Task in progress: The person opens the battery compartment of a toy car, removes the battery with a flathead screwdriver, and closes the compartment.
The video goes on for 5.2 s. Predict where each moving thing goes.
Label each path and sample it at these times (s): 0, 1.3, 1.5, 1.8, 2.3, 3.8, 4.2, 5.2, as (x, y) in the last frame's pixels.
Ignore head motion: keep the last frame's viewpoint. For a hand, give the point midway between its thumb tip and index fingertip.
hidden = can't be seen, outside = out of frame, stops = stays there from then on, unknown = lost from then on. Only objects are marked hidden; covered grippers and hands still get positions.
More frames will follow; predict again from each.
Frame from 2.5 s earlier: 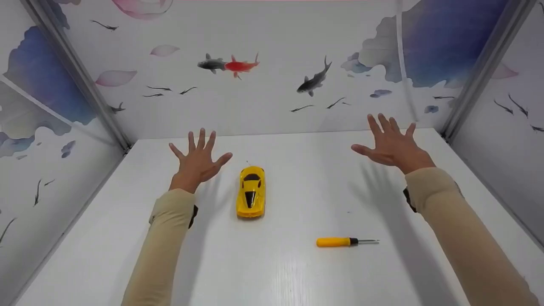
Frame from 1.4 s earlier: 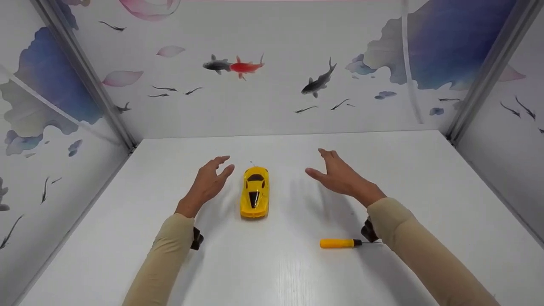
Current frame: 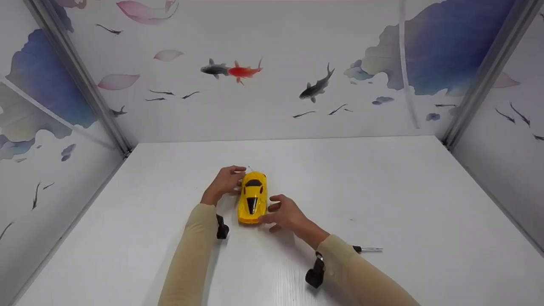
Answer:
yellow toy car: (253, 198) (255, 203) (256, 204) (257, 204) (262, 204) (283, 199) (286, 197) (285, 193)
left hand: (250, 173) (245, 182) (242, 184) (239, 187) (241, 190) (264, 196) (267, 192) (266, 192)
right hand: (267, 209) (274, 213) (278, 216) (283, 213) (292, 209) (319, 189) stops

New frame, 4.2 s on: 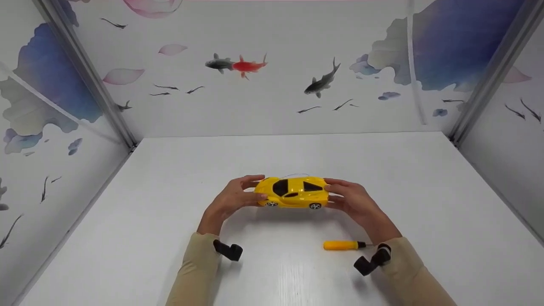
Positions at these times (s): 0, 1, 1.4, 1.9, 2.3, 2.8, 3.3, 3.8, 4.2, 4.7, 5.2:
yellow toy car: (291, 193) (290, 189) (291, 187) (294, 181) stops
left hand: (271, 188) (270, 187) (270, 185) (272, 185) (273, 187) (272, 186) (271, 180) stops

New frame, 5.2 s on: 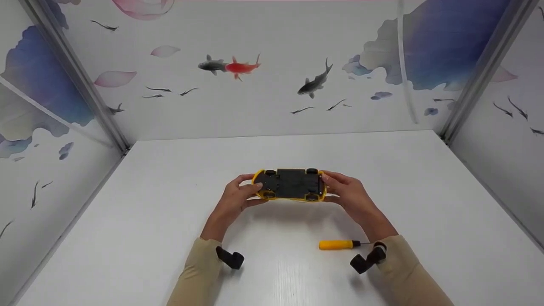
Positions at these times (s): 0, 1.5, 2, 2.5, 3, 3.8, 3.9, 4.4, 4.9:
left hand: (265, 181) (262, 176) (262, 170) (269, 173) (272, 172) (276, 171) stops
right hand: (324, 175) (319, 181) (315, 184) (311, 192) (308, 195) (305, 198) stops

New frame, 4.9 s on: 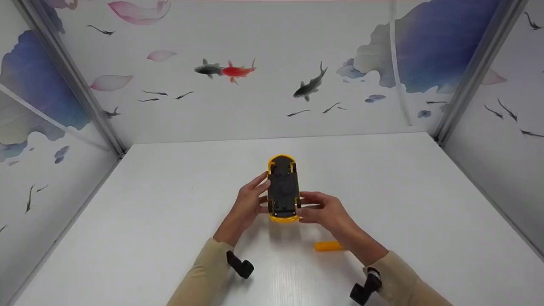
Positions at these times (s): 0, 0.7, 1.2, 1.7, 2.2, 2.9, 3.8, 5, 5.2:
black battery cover: (284, 188) (285, 190) (285, 190) (285, 190) (285, 192) (286, 192) (288, 191) (323, 169) (329, 169)
right hand: (300, 201) (301, 188) (296, 183) (294, 184) (295, 186) (297, 186) (300, 183) (337, 162) (344, 162)

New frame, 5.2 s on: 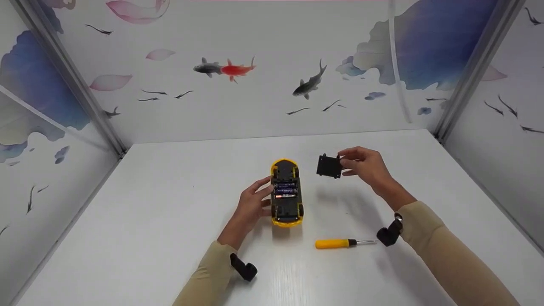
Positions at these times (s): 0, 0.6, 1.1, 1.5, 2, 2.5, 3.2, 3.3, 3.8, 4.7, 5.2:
yellow-handled screwdriver: (342, 243) (342, 243) (342, 243) (342, 243) (342, 243) (342, 243) (342, 243) (342, 243) (322, 247) (341, 203) (332, 180)
black battery cover: (329, 167) (337, 177) (339, 184) stops
right hand: (344, 160) (351, 171) (351, 177) (350, 177) (342, 183) (332, 208) (322, 235) (323, 242) (327, 247) (330, 189) (331, 163)

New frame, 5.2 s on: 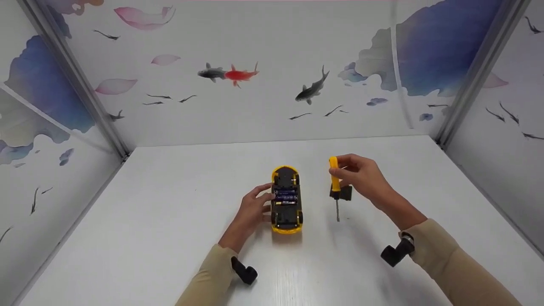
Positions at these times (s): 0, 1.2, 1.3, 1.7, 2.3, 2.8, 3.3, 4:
yellow-handled screwdriver: (336, 183) (319, 175) (319, 175) (316, 175) (313, 180) (311, 182) (305, 183) (315, 184)
left hand: (278, 189) (279, 192) (280, 193) (280, 193) (281, 197) stops
right hand: (334, 167) (334, 160) (334, 161) (331, 162) (325, 168) (324, 173) (317, 177) (331, 177)

